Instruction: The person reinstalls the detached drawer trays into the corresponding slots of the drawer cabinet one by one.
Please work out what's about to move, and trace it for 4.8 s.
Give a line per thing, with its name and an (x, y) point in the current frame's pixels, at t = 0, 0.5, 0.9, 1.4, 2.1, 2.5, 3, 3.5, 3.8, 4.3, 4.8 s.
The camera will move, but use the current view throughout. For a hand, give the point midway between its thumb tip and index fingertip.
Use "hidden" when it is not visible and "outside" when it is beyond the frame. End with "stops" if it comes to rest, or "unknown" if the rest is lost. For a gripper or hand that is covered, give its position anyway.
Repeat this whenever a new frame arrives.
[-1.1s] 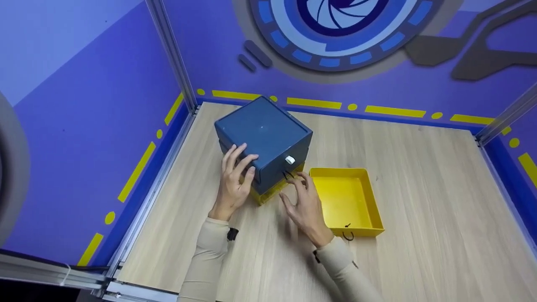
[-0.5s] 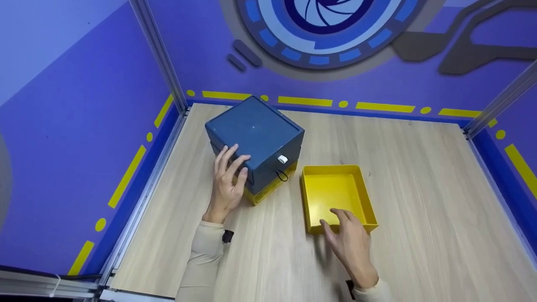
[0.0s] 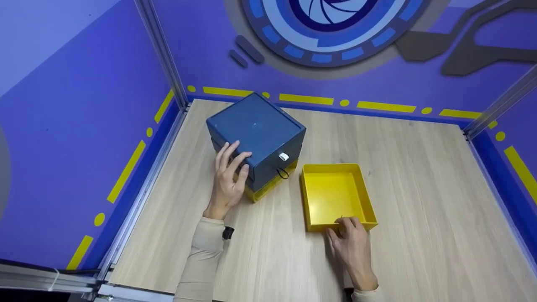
yellow drawer tray: (337, 196) (327, 198) (318, 200) (296, 205) (295, 204) (293, 202) (290, 200) (288, 197) (288, 197) (285, 195) (284, 193)
right hand: (336, 229) (329, 230) (324, 234) (313, 239) (314, 240) (312, 235) (307, 229) (306, 224) (306, 224) (304, 220) (301, 216)

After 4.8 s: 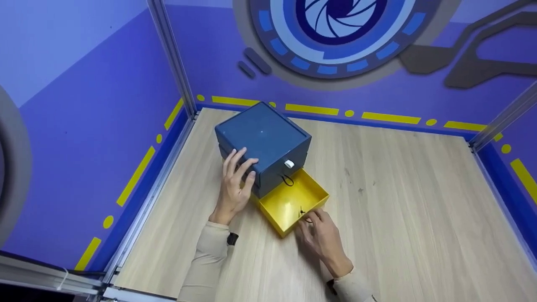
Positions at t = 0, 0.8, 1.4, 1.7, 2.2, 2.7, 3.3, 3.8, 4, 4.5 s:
yellow drawer tray: (289, 200) (287, 197) (284, 194) (283, 194) (280, 193) stops
right hand: (305, 223) (301, 218) (295, 214) (293, 213) (289, 207) (284, 202) (280, 198) (278, 194) (286, 192) (311, 136)

